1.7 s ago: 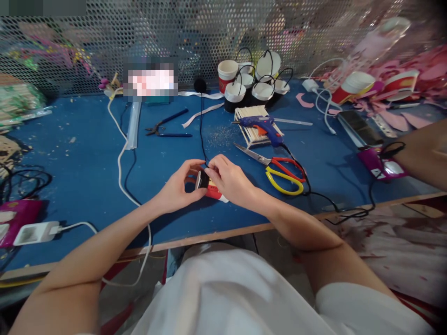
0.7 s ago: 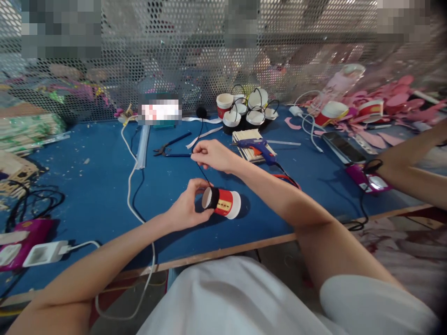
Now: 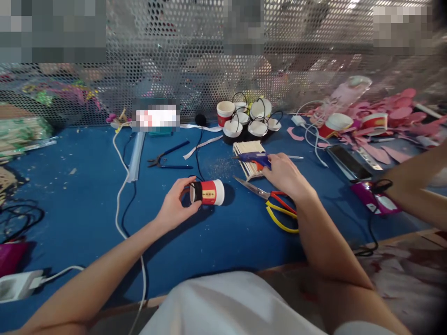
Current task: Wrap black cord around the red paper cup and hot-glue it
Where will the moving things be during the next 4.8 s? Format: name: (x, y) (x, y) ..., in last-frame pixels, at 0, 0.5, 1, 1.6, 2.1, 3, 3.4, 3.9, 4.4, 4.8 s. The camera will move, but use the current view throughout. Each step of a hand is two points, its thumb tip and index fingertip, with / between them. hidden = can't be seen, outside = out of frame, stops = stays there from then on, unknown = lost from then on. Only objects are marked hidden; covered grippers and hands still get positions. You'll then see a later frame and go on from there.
blue hot glue gun: (261, 160) (263, 153) (237, 184) (233, 195) (233, 197) (233, 200) (236, 194) (237, 192) (233, 189) (233, 191)
right hand: (266, 166)/(265, 163) (265, 168)/(271, 157) (231, 193)/(234, 186) (229, 202)/(234, 201) (231, 203)/(234, 202) (233, 204)/(235, 204) (235, 199)/(238, 198) stops

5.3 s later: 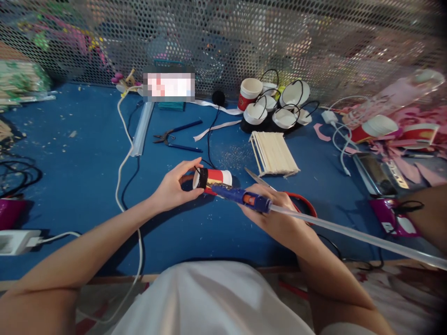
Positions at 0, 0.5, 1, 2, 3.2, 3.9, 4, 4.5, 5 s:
red and white paper cup with black cord wrapping: (212, 179) (213, 179) (214, 188) (213, 179) (217, 185) (220, 196) (221, 196) stops
blue hot glue gun: (244, 198) (245, 198) (248, 188) (246, 196) (282, 150) (286, 154) stops
left hand: (202, 190)/(204, 159) (203, 190)/(205, 159) (203, 196)/(210, 164) (203, 190)/(204, 159) (202, 194)/(208, 162) (207, 204)/(207, 160) (208, 204)/(207, 159) (208, 208)/(213, 168) (206, 208)/(215, 172)
right hand: (243, 202)/(247, 204) (244, 201)/(247, 204) (247, 194)/(251, 195) (244, 201)/(248, 203) (279, 153)/(284, 152) (215, 177)/(218, 181) (221, 174)/(224, 177) stops

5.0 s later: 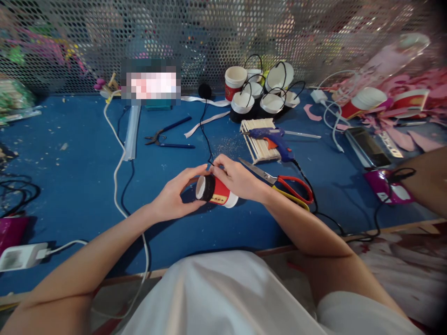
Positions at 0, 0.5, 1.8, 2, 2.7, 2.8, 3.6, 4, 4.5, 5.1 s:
red and white paper cup with black cord wrapping: (217, 191) (214, 189) (212, 189) (211, 190) (215, 193) (218, 196) (216, 191) (213, 184) (209, 181) (207, 180)
blue hot glue gun: (273, 139) (273, 139) (273, 139) (273, 139) (273, 139) (273, 139) (271, 136) (279, 126) (246, 168) (240, 178)
black cord: (203, 131) (203, 131) (201, 133) (200, 134) (206, 135) (201, 139) (187, 139) stops
left hand: (203, 201)/(207, 166) (206, 197)/(206, 171) (207, 195)/(205, 177) (207, 191)/(204, 177) (207, 194)/(206, 180) (210, 199)/(211, 181) (204, 197)/(188, 149) (203, 191)/(186, 146) (202, 188)/(185, 144) (202, 186)/(187, 144)
right hand: (212, 168)/(216, 172) (213, 168)/(215, 171) (209, 170)/(212, 175) (209, 171)/(211, 176) (207, 168)/(209, 171) (203, 162)/(206, 165) (277, 147)/(276, 145) (276, 145)/(283, 132) (241, 181)/(245, 180) (240, 187)/(242, 184)

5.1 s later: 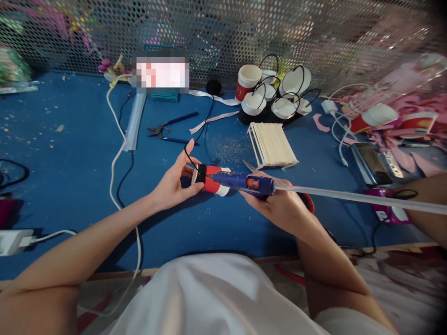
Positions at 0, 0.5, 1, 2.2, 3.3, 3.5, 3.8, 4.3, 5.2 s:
red and white paper cup with black cord wrapping: (211, 181) (212, 179) (213, 183) (214, 185) (212, 181) (214, 183) (215, 184) (214, 182) (216, 197)
blue hot glue gun: (248, 183) (249, 186) (253, 185) (254, 179) (251, 184) (252, 180) (248, 174) (291, 133) (289, 148)
black cord: (196, 136) (197, 136) (198, 135) (199, 135) (197, 135) (198, 134) (199, 135) (200, 129) (205, 135)
left hand: (204, 187)/(194, 141) (204, 189)/(195, 142) (202, 193)/(200, 147) (203, 195)/(200, 149) (203, 191)/(195, 143) (203, 192)/(198, 146) (203, 193)/(200, 148) (202, 191)/(195, 145) (207, 198)/(203, 151)
right hand: (244, 192)/(246, 189) (247, 194)/(249, 191) (249, 194)/(253, 192) (248, 189)/(250, 185) (247, 193)/(249, 190) (247, 189)/(250, 187) (244, 185)/(246, 181) (278, 142)/(285, 149) (205, 179)/(207, 183)

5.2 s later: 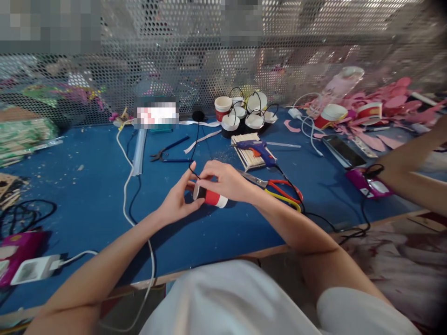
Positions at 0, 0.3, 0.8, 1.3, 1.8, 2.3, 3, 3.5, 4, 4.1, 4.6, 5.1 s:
red and white paper cup with black cord wrapping: (211, 196) (212, 194) (215, 196) (215, 196) (211, 194) (216, 196) (215, 194) (214, 191) (211, 188) (211, 188) (206, 185) (207, 185)
blue hot glue gun: (256, 149) (256, 149) (256, 149) (256, 149) (256, 149) (256, 149) (256, 149) (257, 147) (264, 137) (259, 147) (239, 179) (237, 184)
black cord: (194, 151) (206, 147) (206, 148) (205, 148) (204, 150) (199, 149) stops
left hand: (204, 200)/(194, 162) (204, 201)/(195, 163) (204, 205)/(197, 166) (206, 206)/(204, 171) (206, 200)/(203, 176) (209, 208)/(207, 185) (207, 205)/(209, 185) (204, 200)/(207, 182) (202, 198)/(204, 180) (202, 198)/(204, 179) (199, 195)/(200, 175) (199, 194)/(201, 176)
right hand: (199, 182)/(201, 186) (210, 175)/(213, 177) (209, 173)/(213, 177) (211, 177)/(215, 181) (210, 180)/(212, 183) (210, 173)/(214, 177) (225, 160)/(225, 166) (263, 157)/(263, 156) (256, 156)/(261, 153) (248, 163)/(253, 165) (233, 188)/(235, 186) (232, 192)/(237, 191)

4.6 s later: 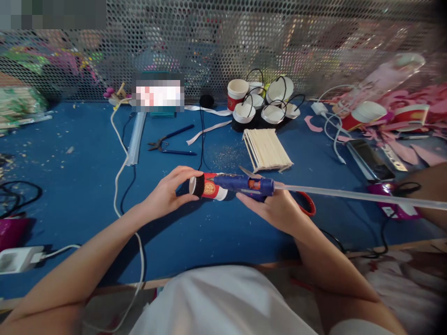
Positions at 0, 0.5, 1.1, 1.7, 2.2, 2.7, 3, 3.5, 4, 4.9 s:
blue hot glue gun: (247, 184) (245, 190) (247, 190) (248, 189) (246, 184) (244, 184) (246, 189) (247, 193) (247, 195) (250, 171)
left hand: (198, 197)/(203, 175) (198, 197)/(203, 176) (198, 197)/(203, 178) (196, 194)/(203, 180) (194, 194)/(204, 184) (195, 195)/(205, 184) (199, 200)/(202, 179) (200, 201)/(200, 177) (200, 200)/(199, 177) (201, 202)/(204, 181)
right hand: (239, 195)/(242, 192) (238, 199)/(244, 199) (240, 201)/(242, 199) (243, 198)/(244, 197) (241, 194)/(244, 194) (238, 193)/(243, 192) (240, 198)/(243, 198) (240, 204)/(244, 201) (240, 205)/(243, 202) (241, 185)/(245, 185)

